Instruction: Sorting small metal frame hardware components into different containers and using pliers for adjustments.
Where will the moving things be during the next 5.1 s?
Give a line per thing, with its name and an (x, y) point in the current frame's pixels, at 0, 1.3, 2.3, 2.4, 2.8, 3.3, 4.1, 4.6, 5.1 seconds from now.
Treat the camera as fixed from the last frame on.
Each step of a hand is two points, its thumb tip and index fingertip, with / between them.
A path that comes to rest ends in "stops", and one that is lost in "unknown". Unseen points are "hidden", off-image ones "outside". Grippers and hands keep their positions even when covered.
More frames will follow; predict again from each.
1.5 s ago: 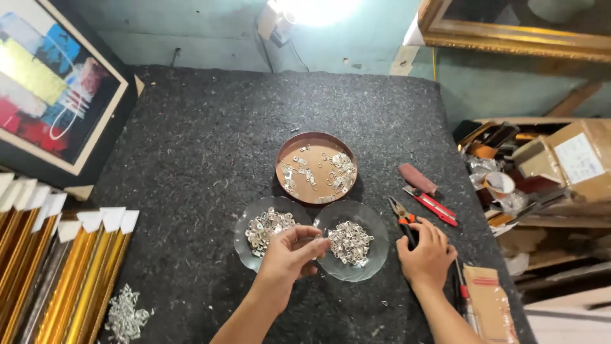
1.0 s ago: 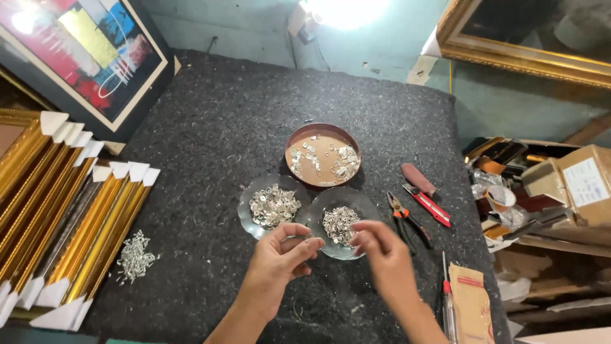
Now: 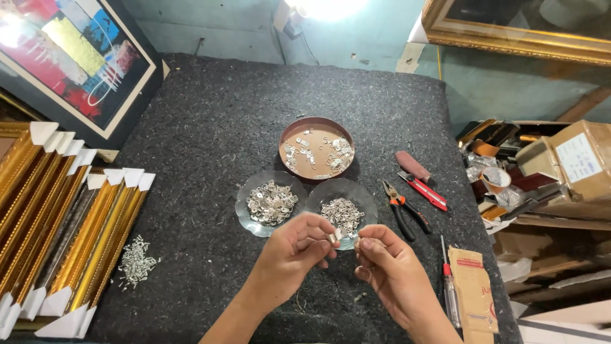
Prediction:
small silver hanger plate: (335, 236) (348, 242) (344, 244) (344, 245) (348, 246) (351, 249) (345, 248) (349, 242) (354, 241)
left hand: (331, 243)/(335, 236) (339, 240)/(340, 241) (344, 247)/(337, 234) (342, 248)/(333, 234) (347, 251)/(343, 244) (355, 264)/(350, 235) (343, 253)/(325, 234) (342, 248)/(331, 228) (344, 241)/(349, 233)
right hand: (364, 242)/(363, 237) (365, 238)/(350, 244) (351, 249)/(341, 247) (352, 251)/(348, 254) (360, 254)/(366, 263) (363, 255)/(374, 260) (354, 257)/(349, 242) (352, 250)/(356, 250) (364, 238)/(356, 240)

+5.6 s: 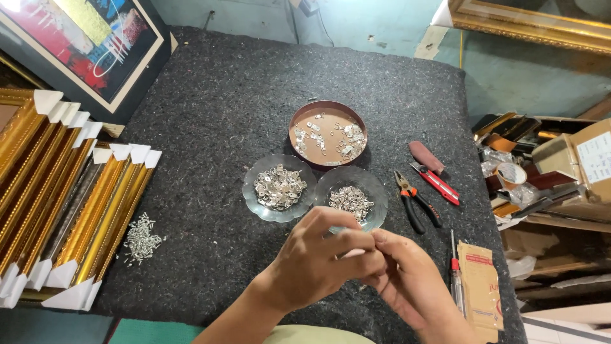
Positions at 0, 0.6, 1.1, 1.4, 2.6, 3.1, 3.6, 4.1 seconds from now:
pliers with orange and black handles: (410, 193) (410, 193) (410, 193) (410, 193) (410, 193) (410, 193) (416, 190) (419, 212)
small silver hanger plate: hidden hidden (370, 226) (373, 228) (363, 231) (332, 222) (344, 239) (355, 235)
left hand: (381, 255)/(376, 258) (362, 238)/(358, 232) (366, 226)/(366, 221) (372, 230)/(372, 232) (361, 232)/(359, 238) (333, 229)/(327, 230) (339, 244)/(340, 245) (343, 241)/(347, 236)
right hand: (375, 236)/(365, 242) (373, 234)/(366, 242) (381, 230)/(372, 240) (380, 231)/(375, 244) (393, 233)/(375, 243) (408, 227)/(414, 211) (416, 208)/(421, 208) (433, 209)/(433, 236)

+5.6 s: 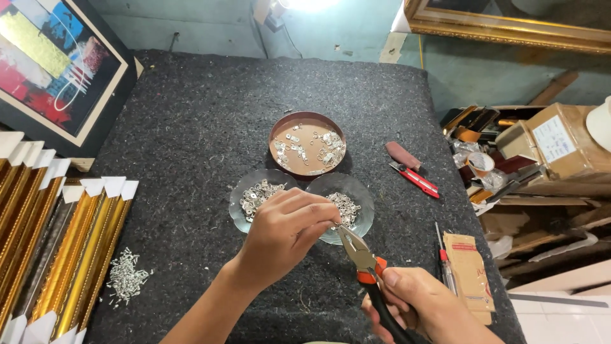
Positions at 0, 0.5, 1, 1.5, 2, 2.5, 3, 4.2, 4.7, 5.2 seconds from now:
pliers with orange and black handles: (372, 272) (370, 271) (382, 262) (387, 197) (384, 195) stops
small silver hanger plate: (339, 226) (332, 223) (339, 215) (297, 238) (264, 213) hidden hidden hidden hidden hidden
left hand: (333, 220)/(339, 218) (326, 218)/(335, 215) (333, 218)/(338, 217) (297, 244)/(298, 250) (261, 217)/(269, 219) (236, 205)/(223, 182) (230, 202)/(225, 183) (274, 108)/(275, 108) (323, 145)/(322, 138) (317, 139)/(323, 141)
right hand: (383, 270)/(369, 306) (385, 270)/(365, 302) (405, 248)/(400, 270) (392, 215)/(392, 202) (378, 215)/(388, 203) (376, 211)/(386, 200) (380, 212)/(387, 205) (329, 151)/(326, 145) (334, 136)/(338, 135) (339, 136)/(343, 139)

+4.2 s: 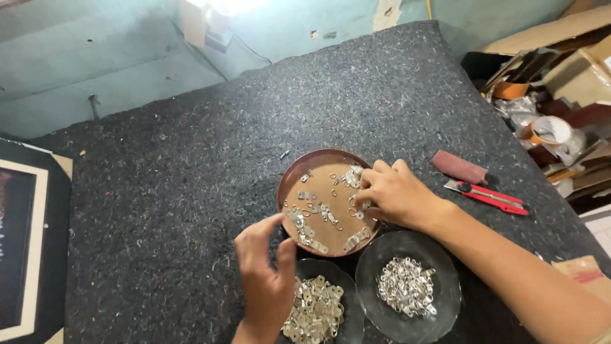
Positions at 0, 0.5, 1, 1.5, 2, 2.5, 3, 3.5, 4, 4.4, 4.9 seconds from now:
small silver hanger plate: hidden (371, 199) (385, 206) (388, 235) outside outside outside outside outside outside outside
left hand: (287, 242)/(282, 218) (352, 204)/(348, 195) (341, 198)/(350, 198) (356, 237)/(351, 216) outside outside outside outside outside outside outside
right hand: (366, 214)/(359, 207) (371, 203)/(377, 199) (386, 213)/(393, 214) (389, 243)/(393, 242) outside/(352, 336) outside outside outside outside outside outside

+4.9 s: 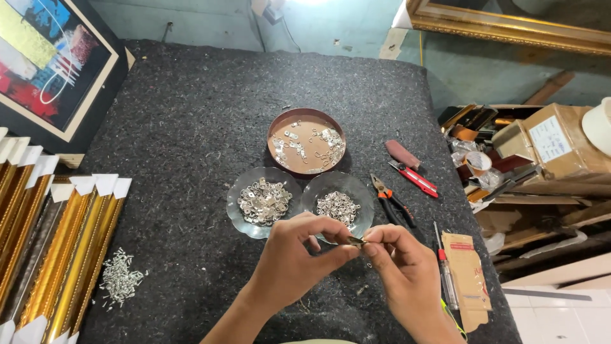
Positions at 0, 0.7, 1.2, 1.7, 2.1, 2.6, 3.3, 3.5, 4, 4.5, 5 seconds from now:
pliers with orange and black handles: (386, 196) (386, 196) (386, 196) (386, 196) (386, 196) (386, 196) (386, 196) (386, 196) (386, 196) (389, 192) (362, 232)
small silver hanger plate: (357, 241) (355, 236) (351, 243) (365, 237) (362, 231) (365, 228) (368, 222) (369, 219) (336, 229) (328, 220) (313, 219)
left hand: (356, 251)/(351, 243) (342, 232)/(352, 231) (349, 231)/(342, 259) (363, 235)/(363, 243) (354, 231)/(356, 239) (361, 235)/(362, 231) (357, 226)/(363, 233) (365, 234)/(368, 224) (333, 224)/(333, 234) (322, 222)/(327, 224) (305, 222)/(307, 216)
right hand: (368, 246)/(367, 244) (366, 238)/(361, 235) (358, 252)/(357, 239) (371, 243)/(371, 244) (367, 236)/(366, 240) (372, 235)/(368, 225) (372, 231)/(372, 222) (373, 227)/(371, 220) (381, 223)/(376, 215) (390, 198)/(389, 207) (378, 235)/(348, 236)

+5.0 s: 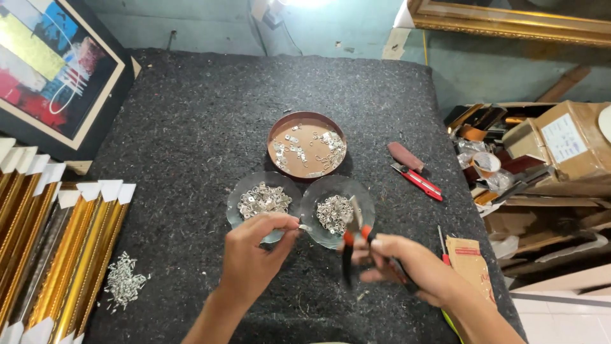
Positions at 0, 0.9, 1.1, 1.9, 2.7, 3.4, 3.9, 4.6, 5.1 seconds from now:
pliers with orange and black handles: (359, 239) (346, 267) (347, 268) (364, 241) (396, 206) (399, 207) (399, 207) (399, 207) hidden
left hand: (296, 230)/(298, 225) (299, 226)/(299, 228) (300, 229)/(300, 230) (268, 230)/(270, 230) (225, 200)/(225, 190) (219, 209)/(221, 188) (227, 204)/(225, 184) (236, 196)/(230, 179) (236, 193)/(230, 178)
right hand: (373, 243)/(345, 243) (359, 273)/(343, 303) (354, 271)/(355, 307) (365, 244)/(366, 271) (385, 229)/(397, 213) (382, 224)/(390, 210) (383, 201)/(389, 199) (292, 145)/(291, 140) (290, 146)/(287, 144)

